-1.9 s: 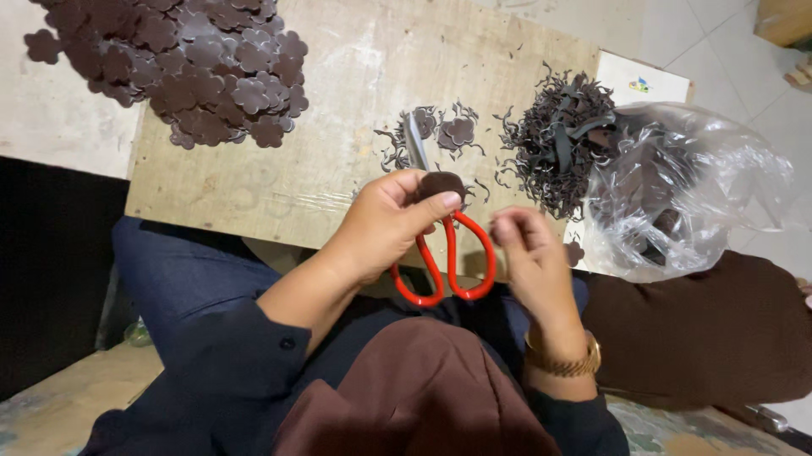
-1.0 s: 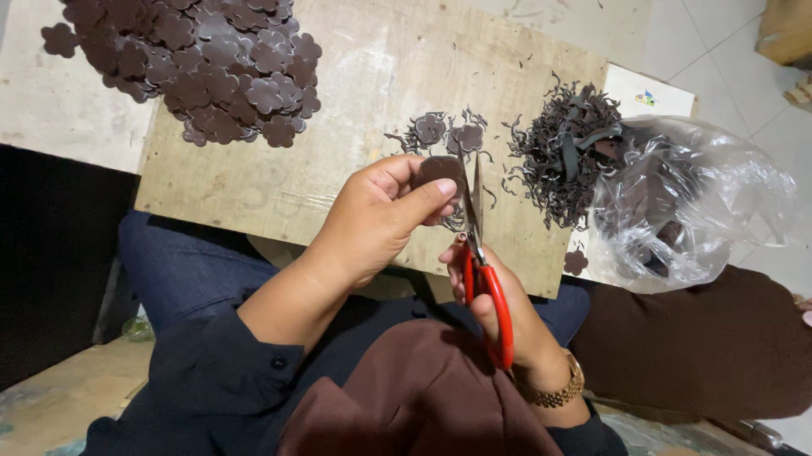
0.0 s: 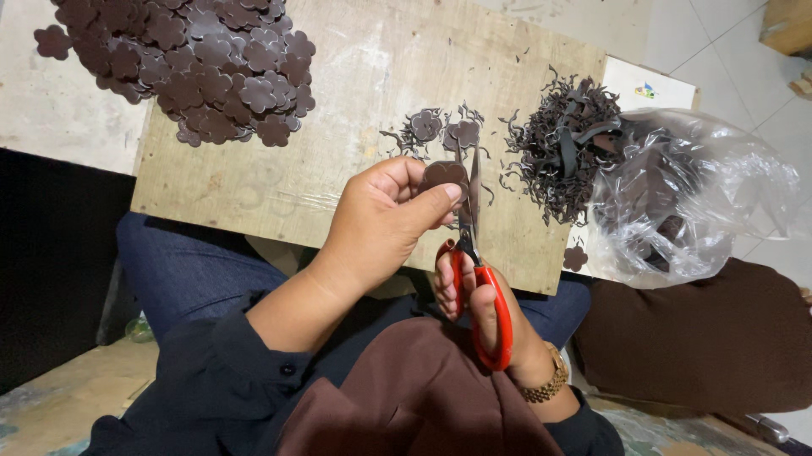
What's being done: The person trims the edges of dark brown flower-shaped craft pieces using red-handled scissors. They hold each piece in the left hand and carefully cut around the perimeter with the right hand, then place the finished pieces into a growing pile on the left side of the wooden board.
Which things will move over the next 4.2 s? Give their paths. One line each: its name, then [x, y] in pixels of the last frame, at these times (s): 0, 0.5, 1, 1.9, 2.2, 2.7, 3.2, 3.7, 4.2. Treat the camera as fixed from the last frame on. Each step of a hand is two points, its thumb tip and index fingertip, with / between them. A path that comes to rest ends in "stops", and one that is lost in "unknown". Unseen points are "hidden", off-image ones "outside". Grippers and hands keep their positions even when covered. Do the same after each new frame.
dark brown flower piece: [445, 181] [442, 183] [431, 182] [437, 181] [435, 180] [444, 189] [446, 196] [447, 198] [452, 201]
left hand: [452, 191]/[446, 190] [450, 193]/[445, 192] [442, 196]/[437, 183] [445, 194]/[433, 174] [444, 193]/[431, 173] [448, 200]/[437, 188] [452, 206]/[443, 196] stops
right hand: [490, 291]/[445, 287] [478, 278]/[451, 294] [473, 283]/[455, 297] [475, 274]/[451, 295] [474, 275]/[452, 297] [478, 288]/[440, 291] [485, 291]/[438, 291] [488, 286]/[450, 300] [484, 280]/[449, 297]

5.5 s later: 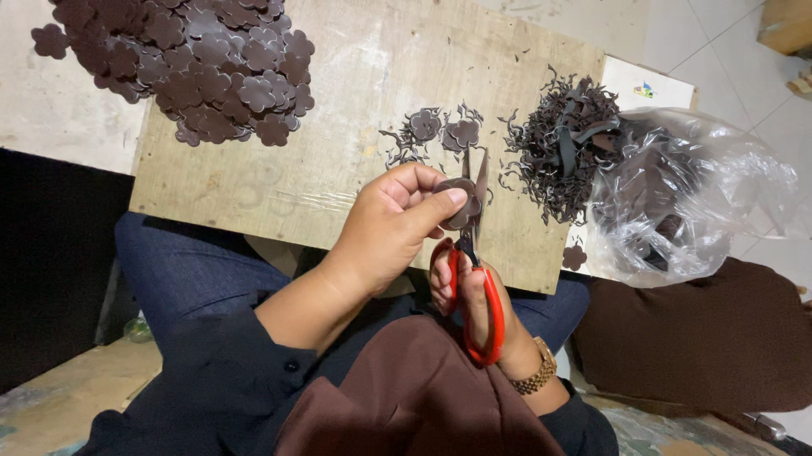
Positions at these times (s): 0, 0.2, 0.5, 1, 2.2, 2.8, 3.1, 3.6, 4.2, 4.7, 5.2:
dark brown flower piece: [457, 201] [458, 202] [457, 201] [460, 204] [440, 200] [428, 185] [426, 182] [429, 185] [428, 184] [431, 182] [434, 177]
left hand: [454, 196]/[454, 196] [459, 195]/[459, 195] [458, 195]/[458, 195] [460, 198]/[460, 197] [445, 191]/[443, 190] [437, 189]/[433, 169] [435, 187]/[435, 167] [442, 191]/[439, 165] [440, 191]/[436, 161] [440, 194]/[432, 157] [438, 190]/[424, 151]
right hand: [480, 273]/[445, 285] [479, 270]/[447, 286] [479, 270]/[445, 283] [485, 268]/[448, 285] [476, 274]/[454, 293] [471, 271]/[452, 292] stops

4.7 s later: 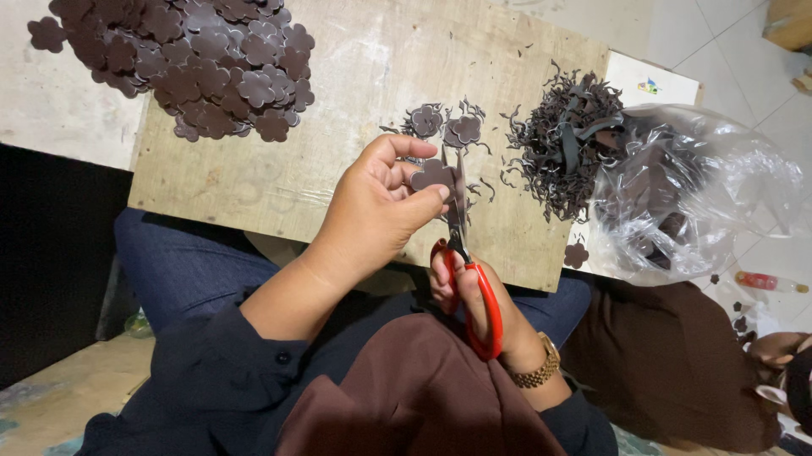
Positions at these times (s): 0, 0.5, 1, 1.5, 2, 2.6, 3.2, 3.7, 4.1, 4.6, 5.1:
dark brown flower piece: [433, 179] [436, 174] [439, 176] [437, 178] [440, 186] [445, 200] [435, 192] [437, 203] [444, 208] [443, 205] [452, 208]
left hand: [441, 191]/[433, 154] [439, 187]/[425, 147] [442, 189]/[428, 152] [439, 188]/[423, 153] [442, 194]/[429, 168] [449, 207]/[444, 198] [434, 195]/[436, 188] [438, 203]/[438, 198] [443, 206]/[441, 200] [442, 200]/[440, 195] [448, 204]/[444, 200]
right hand: [466, 272]/[446, 287] [467, 273]/[448, 289] [466, 270]/[451, 286] [468, 273]/[449, 288] [476, 278]/[451, 288] [492, 286]/[430, 290] [485, 299]/[424, 286] [470, 280]/[435, 286] [475, 283]/[436, 289] [474, 289]/[428, 270] [475, 263]/[441, 283]

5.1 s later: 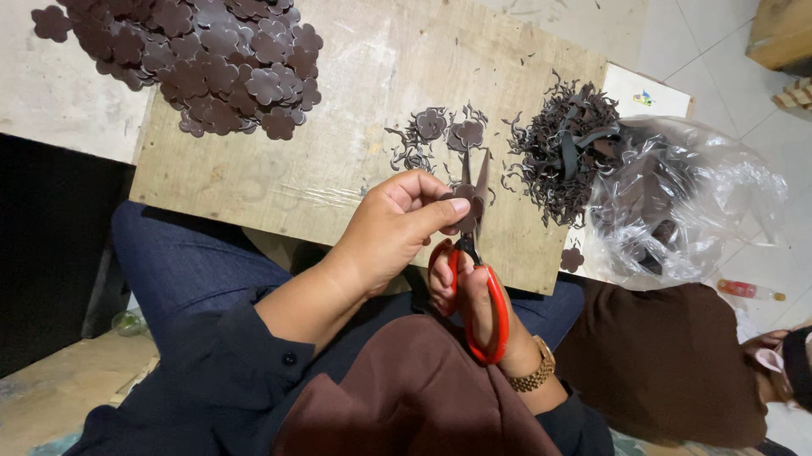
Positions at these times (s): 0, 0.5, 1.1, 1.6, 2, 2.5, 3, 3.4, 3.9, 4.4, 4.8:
red-handled scissors: [467, 251] [468, 249] [464, 251] [479, 238] [486, 244] [466, 244] [422, 232] [462, 237] [496, 246] [536, 276] [538, 269]
dark brown flower piece: [461, 209] [453, 205] [442, 198] [437, 186] [375, 163] hidden hidden hidden hidden hidden hidden
left hand: [458, 205]/[453, 201] [450, 198]/[446, 196] [443, 193]/[439, 190] [429, 195]/[436, 181] [376, 157]/[375, 156] [377, 173]/[355, 141] [434, 224]/[440, 207] [475, 217]/[477, 181] [452, 249]/[425, 160] [477, 215]/[428, 108] [507, 141]/[501, 105]
right hand: [483, 263]/[446, 282] [479, 271]/[451, 289] [473, 269]/[451, 293] [484, 251]/[460, 275] [478, 251]/[464, 267] [441, 260]/[443, 262] [443, 259]/[449, 244] [529, 243]/[478, 244] [526, 277]/[491, 268] [566, 310]/[512, 314] [548, 303]/[510, 301]

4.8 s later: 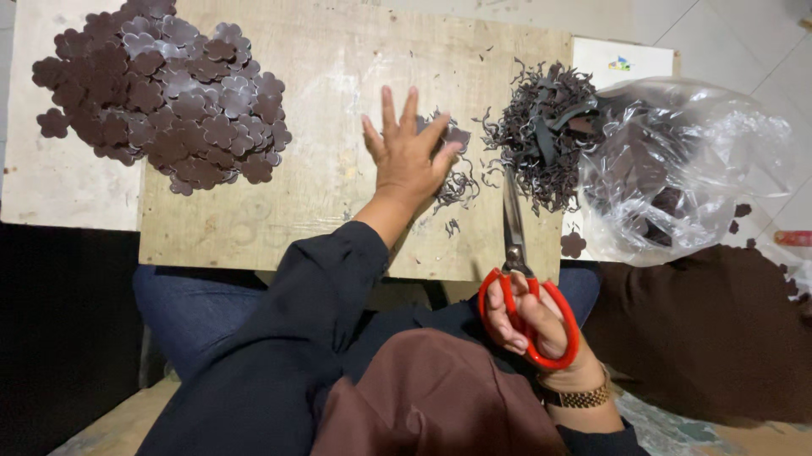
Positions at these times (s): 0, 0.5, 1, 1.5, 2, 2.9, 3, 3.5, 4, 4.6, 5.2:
red-handled scissors: [518, 266] [407, 206] [381, 183] [498, 188] [566, 196] [471, 264] [464, 275] [463, 273] stops
dark brown flower piece: hidden hidden hidden [426, 165] [465, 216] [447, 195] [444, 195] [445, 196] [442, 198] [443, 199] [443, 208]
left hand: [468, 142]/[455, 109] [466, 148]/[460, 133] [455, 152]/[450, 142] [409, 173]/[415, 147] [435, 232]/[443, 226] [428, 212]/[422, 204] [430, 213]/[423, 204] [432, 216]/[421, 207] [430, 219]/[417, 215] stops
right hand: [530, 299]/[496, 302] [439, 243]/[450, 205] [413, 198]/[428, 177] [475, 205]/[466, 184] [488, 232]/[508, 225] [441, 294]/[439, 257] [429, 305]/[432, 267] [452, 317]/[432, 262] [471, 316]/[424, 282] [468, 310]/[430, 285] [470, 308]/[427, 287]

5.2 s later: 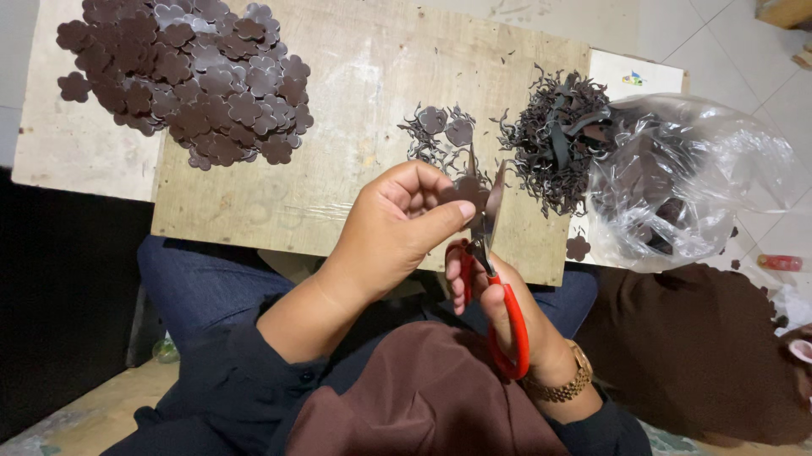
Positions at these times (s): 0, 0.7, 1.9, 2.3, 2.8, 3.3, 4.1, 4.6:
dark brown flower piece: [466, 199] [470, 213] [460, 208] [451, 202] [437, 189] [438, 183] [438, 191] [438, 200]
left hand: [464, 209]/[453, 197] [466, 214]/[460, 215] [455, 206]/[447, 204] [451, 195]/[441, 196] [451, 195]/[440, 187] [449, 191]/[442, 181] [450, 203]/[445, 190] [453, 210]/[443, 193]
right hand: [499, 290]/[447, 272] [511, 292]/[441, 278] [496, 280]/[461, 292] [492, 281]/[465, 295] [483, 281]/[463, 297] [479, 280]/[460, 297] [486, 293]/[449, 290] [482, 289]/[447, 291]

